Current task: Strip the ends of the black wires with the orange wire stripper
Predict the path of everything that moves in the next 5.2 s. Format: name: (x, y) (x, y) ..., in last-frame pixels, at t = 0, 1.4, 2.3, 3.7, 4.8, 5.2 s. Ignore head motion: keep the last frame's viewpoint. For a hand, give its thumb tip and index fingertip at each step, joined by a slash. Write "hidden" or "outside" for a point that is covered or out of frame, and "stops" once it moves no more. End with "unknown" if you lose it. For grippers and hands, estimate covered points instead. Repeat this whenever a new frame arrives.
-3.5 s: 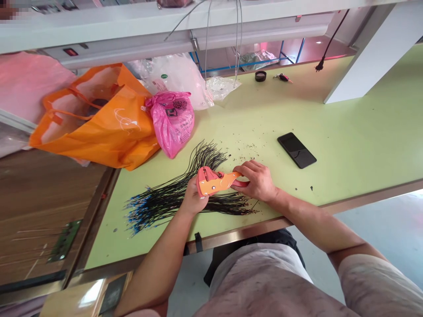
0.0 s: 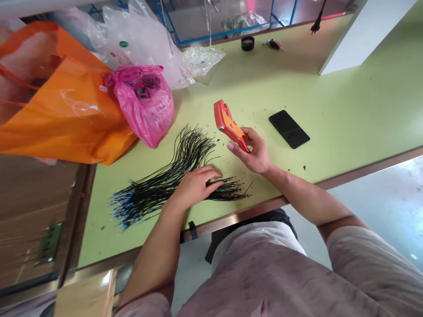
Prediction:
orange wire stripper: (230, 126) (226, 133) (225, 133) (229, 134) (238, 124) (242, 120)
thin black wire: hidden (213, 180) (214, 179) (208, 169) (196, 157) (205, 170)
left hand: (223, 182)/(222, 180) (217, 179)/(216, 182) (216, 178)/(216, 181) (213, 169)/(213, 172) (198, 157)/(201, 159) (210, 169)/(207, 172)

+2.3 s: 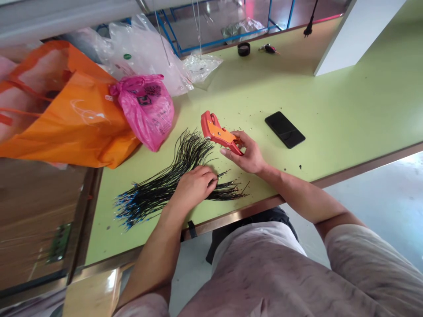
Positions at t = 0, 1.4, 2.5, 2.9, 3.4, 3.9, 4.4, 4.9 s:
orange wire stripper: (221, 135) (225, 136) (233, 126) (237, 122) (231, 155) (224, 143) (248, 126) (247, 127)
thin black wire: (213, 180) (206, 170) (195, 159) (204, 171) (200, 182) (201, 186) (202, 186) (203, 183)
left hand: (215, 179)/(215, 182) (211, 170)/(211, 173) (197, 159)/(200, 161) (208, 171)/(206, 173) (207, 183)/(204, 185) (208, 190)/(204, 191) (208, 190)/(203, 191) (209, 185)/(205, 188)

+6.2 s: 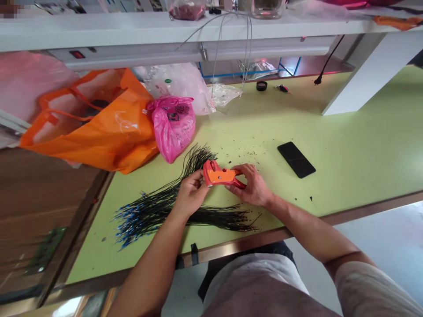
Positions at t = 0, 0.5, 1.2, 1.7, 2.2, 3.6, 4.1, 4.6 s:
orange wire stripper: (221, 176) (237, 154) (215, 178) (212, 180) (211, 182) stops
thin black wire: (200, 182) (202, 174) (193, 182) (191, 183) (190, 184) stops
left hand: (218, 178)/(212, 179) (212, 172)/(210, 176) (218, 182)/(210, 179) (216, 184)/(207, 181) (215, 184)/(207, 185) (213, 189)/(205, 187) unknown
right hand: (225, 187)/(230, 172) (229, 179)/(234, 176) (227, 186)/(228, 170) (226, 188)/(228, 167) (226, 189)/(230, 173) (223, 188)/(231, 175) (224, 189)/(229, 173) (225, 186)/(236, 184)

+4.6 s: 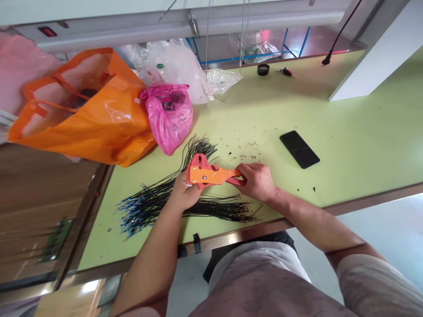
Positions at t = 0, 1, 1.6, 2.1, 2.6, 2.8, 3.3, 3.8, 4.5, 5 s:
orange wire stripper: (210, 175) (210, 177) (208, 180) (208, 180) (209, 180) (209, 179) (220, 162) (215, 171) (210, 177) (209, 180)
thin black wire: (187, 179) (187, 180) (185, 180) (186, 180) (187, 180) (186, 180) (199, 176) (192, 181) (186, 180) (187, 180)
left hand: (212, 184)/(206, 177) (215, 184)/(208, 175) (203, 176)/(206, 175) (202, 178)/(202, 180) (197, 175)/(202, 180) (197, 175)/(202, 179) (214, 176)/(213, 176) (214, 177)/(207, 177) (206, 175)/(205, 171) (198, 170)/(205, 170)
right hand: (225, 178)/(237, 175) (223, 179)/(235, 174) (223, 179)/(230, 164) (223, 180)/(229, 165) (224, 181)/(229, 165) (224, 183)/(229, 167) (225, 178)/(240, 179) (224, 183)/(229, 168) (224, 182)/(228, 166) (223, 182)/(226, 161)

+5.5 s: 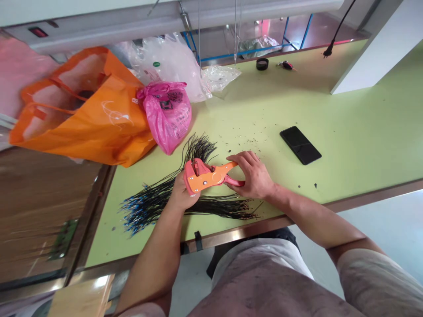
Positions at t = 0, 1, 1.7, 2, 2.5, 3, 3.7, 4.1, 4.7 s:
orange wire stripper: (208, 178) (209, 176) (209, 179) (210, 179) (219, 159) (247, 133) (248, 131) (209, 200) (226, 218)
thin black wire: (185, 179) (185, 179) (185, 180) (189, 178) (196, 174) hidden hidden hidden hidden
thin black wire: hidden hidden hidden hidden hidden (216, 174) (211, 187) (206, 176) (198, 162)
left hand: (201, 169)/(204, 173) (209, 179)/(204, 175) (194, 170)/(204, 171) unknown
right hand: (223, 180)/(226, 160) (224, 180)/(226, 160) (221, 180)/(226, 164) (221, 179)/(229, 166) (222, 178)/(238, 174) (236, 156)/(241, 155) (236, 155)/(242, 153) (225, 208)/(220, 190) (237, 216)/(224, 200)

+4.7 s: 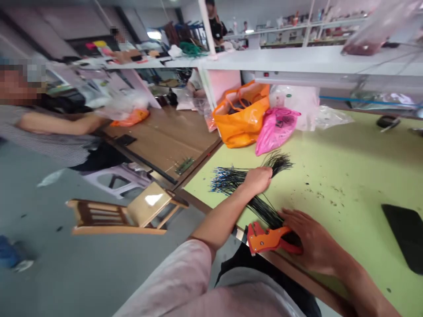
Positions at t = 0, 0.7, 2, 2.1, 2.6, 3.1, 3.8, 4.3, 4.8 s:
orange wire stripper: (270, 240) (268, 239) (315, 192) (308, 207) (279, 235) (277, 244) (271, 235) (292, 201) (295, 193)
thin black wire: (270, 175) (275, 187) (268, 193) (271, 193) (279, 185) (283, 187) (280, 187) (271, 185) (274, 181)
left hand: (268, 179)/(269, 180) (273, 194)/(277, 196) (267, 196)/(270, 198) (271, 197)/(275, 199) (277, 188)/(279, 190) (282, 190)/(286, 189) (280, 190)/(285, 190) (288, 189)/(283, 190) (289, 185)/(282, 184)
right hand: (281, 248)/(275, 222) (279, 249)/(274, 220) (317, 220)/(316, 207) (309, 229)/(305, 210) (291, 243)/(283, 224) (291, 253)/(278, 226) (293, 253)/(278, 222) (296, 225)/(298, 201) (298, 208)/(310, 196)

